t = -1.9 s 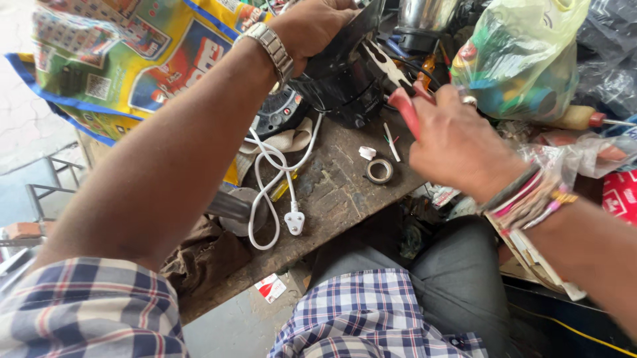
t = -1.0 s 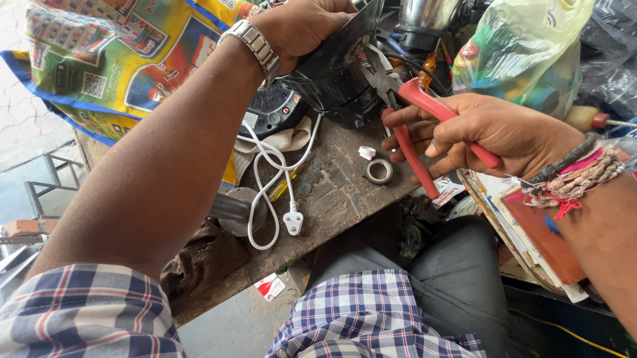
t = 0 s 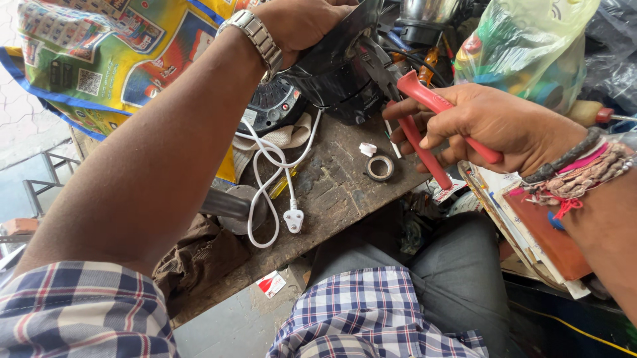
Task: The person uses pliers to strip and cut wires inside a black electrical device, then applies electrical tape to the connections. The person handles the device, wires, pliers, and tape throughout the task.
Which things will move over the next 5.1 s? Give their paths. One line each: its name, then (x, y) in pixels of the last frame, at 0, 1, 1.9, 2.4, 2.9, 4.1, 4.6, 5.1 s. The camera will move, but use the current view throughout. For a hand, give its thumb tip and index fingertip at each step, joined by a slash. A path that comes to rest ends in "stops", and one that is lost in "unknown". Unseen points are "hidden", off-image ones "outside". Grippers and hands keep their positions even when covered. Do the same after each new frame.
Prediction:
red-handled pliers: (412, 104) (409, 105) (401, 96) (406, 95) (407, 97) (407, 108) (412, 105) (423, 97)
left hand: (359, 12)/(371, 22) (361, 7)/(366, 30) outside/(314, 34) outside/(335, 32) (344, 3)/(336, 32) outside/(321, 40) outside/(320, 39) outside/(318, 35)
right hand: (426, 141)/(388, 117) (425, 141)/(390, 116) (409, 144)/(400, 111) (421, 146)/(412, 110) (414, 143)/(412, 120) (416, 143)/(385, 116) (420, 139)/(388, 116) (433, 138)/(412, 105)

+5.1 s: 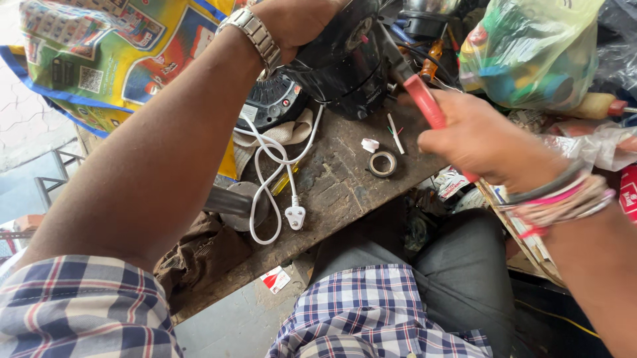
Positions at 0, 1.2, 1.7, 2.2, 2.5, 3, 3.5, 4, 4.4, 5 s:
red-handled pliers: (420, 94) (408, 103) (416, 94) (398, 107) (404, 103) (411, 103) (406, 112) (405, 107) (408, 105) (402, 111)
left hand: outside/(314, 34) outside/(320, 39) (339, 0)/(330, 36) (340, 1)/(335, 33) (340, 5)/(341, 29) (335, 3)/(311, 38) (349, 10)/(354, 30) (350, 13)/(352, 29) (351, 16)/(342, 40) (353, 14)/(350, 36)
right hand: (430, 136)/(409, 103) (429, 129)/(384, 115) (434, 129)/(421, 86) (420, 140)/(377, 119) (425, 134)/(384, 117) (425, 133)/(390, 115) (415, 150)/(382, 125) (436, 131)/(380, 121) (444, 126)/(386, 119) (423, 147)/(381, 128)

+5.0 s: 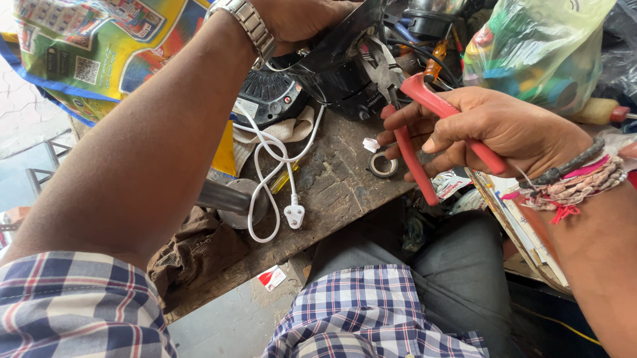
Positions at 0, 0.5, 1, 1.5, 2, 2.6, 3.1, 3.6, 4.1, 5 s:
red-handled pliers: (410, 107) (410, 108) (409, 105) (405, 120) (411, 109) (418, 100) (405, 114) (410, 105) (423, 124) (349, 187)
left hand: (362, 6)/(358, 29) (360, 5)/(348, 34) (357, 7)/(344, 34) (352, 3)/(354, 28) (352, 10)/(350, 32) (351, 7)/(347, 28) (348, 8)/(339, 34) (351, 4)/(339, 27) (341, 7)/(344, 26) (375, 56)/(383, 48)
right hand: (431, 145)/(388, 124) (432, 144)/(392, 125) (416, 141)/(401, 122) (428, 151)/(385, 132) (430, 141)/(391, 122) (431, 142)/(416, 106) (423, 138)/(380, 125) (421, 139)/(409, 115) (422, 172)/(420, 118) (402, 109)/(417, 61)

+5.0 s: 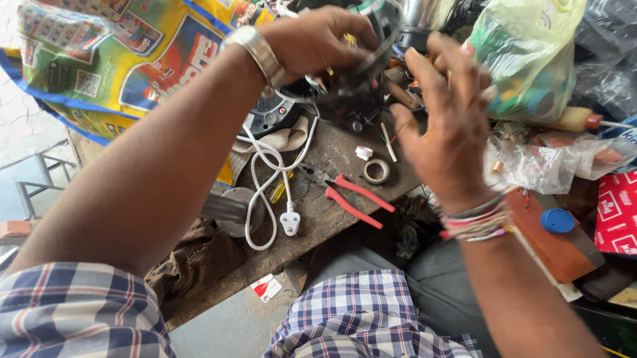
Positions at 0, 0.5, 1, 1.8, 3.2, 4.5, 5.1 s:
red-handled pliers: (343, 190) (343, 190) (343, 190) (343, 190) (343, 190) (344, 198) (395, 166)
black mixer motor housing with wires: (343, 60) (369, 67) (374, 64) (372, 63) (370, 66) (352, 48) (350, 52)
left hand: (372, 64)/(380, 56) (382, 125)/(399, 121) (377, 133)/(414, 103) (386, 136)/(402, 116) (378, 138)/(403, 123) (374, 60)/(389, 66) (370, 59)/(389, 54)
right hand: (398, 115)/(413, 69) (407, 149)/(406, 141) (416, 140)/(420, 131) (415, 141)/(418, 131) (393, 146)/(387, 147) (353, 219)/(357, 210) (395, 215)/(388, 190)

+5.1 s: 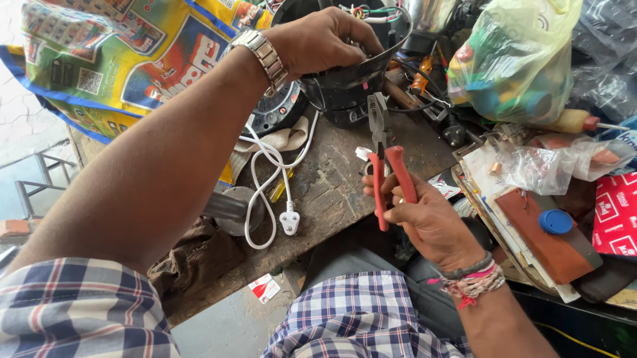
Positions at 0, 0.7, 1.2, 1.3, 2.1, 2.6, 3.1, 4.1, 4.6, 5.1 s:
red-handled pliers: (388, 167) (385, 158) (395, 151) (402, 148) (388, 161) (399, 149) (357, 199) (343, 192) stops
black mixer motor housing with wires: (343, 55) (344, 56) (345, 55) (346, 54) (344, 56) (342, 54) (356, 56) (366, 71) stops
left hand: (363, 62)/(381, 57) (367, 68)/(382, 62) (373, 72)/(385, 61) (374, 70)/(384, 62) (370, 74)/(382, 64) (368, 70)/(380, 62) (381, 111)/(394, 102) (377, 108)/(367, 90) (365, 92)/(367, 78) (353, 93)/(352, 90)
right hand: (389, 216)/(383, 192) (389, 203)/(382, 176) (400, 187)/(399, 143) (408, 182)/(410, 135) (413, 203)/(371, 164) (395, 193)/(398, 149) (366, 223)/(360, 197) (398, 169)/(399, 163) (381, 124)/(396, 113) (368, 120)/(390, 76)

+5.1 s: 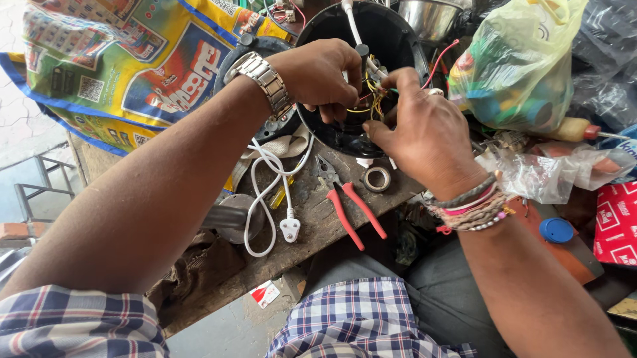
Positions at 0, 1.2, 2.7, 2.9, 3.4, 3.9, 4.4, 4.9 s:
left hand: (353, 99)/(352, 96) (359, 110)/(356, 80) (370, 138)/(392, 95) (376, 137)/(384, 93) (368, 138)/(393, 95) (382, 125)/(381, 102) (369, 138)/(398, 88) (361, 164)/(365, 109)
right hand: (367, 126)/(390, 83) (380, 119)/(371, 76) (394, 133)/(393, 118) (396, 132)/(393, 119) (395, 126)/(395, 113) (388, 150)/(393, 133) (406, 159)/(397, 142) (409, 137)/(400, 127)

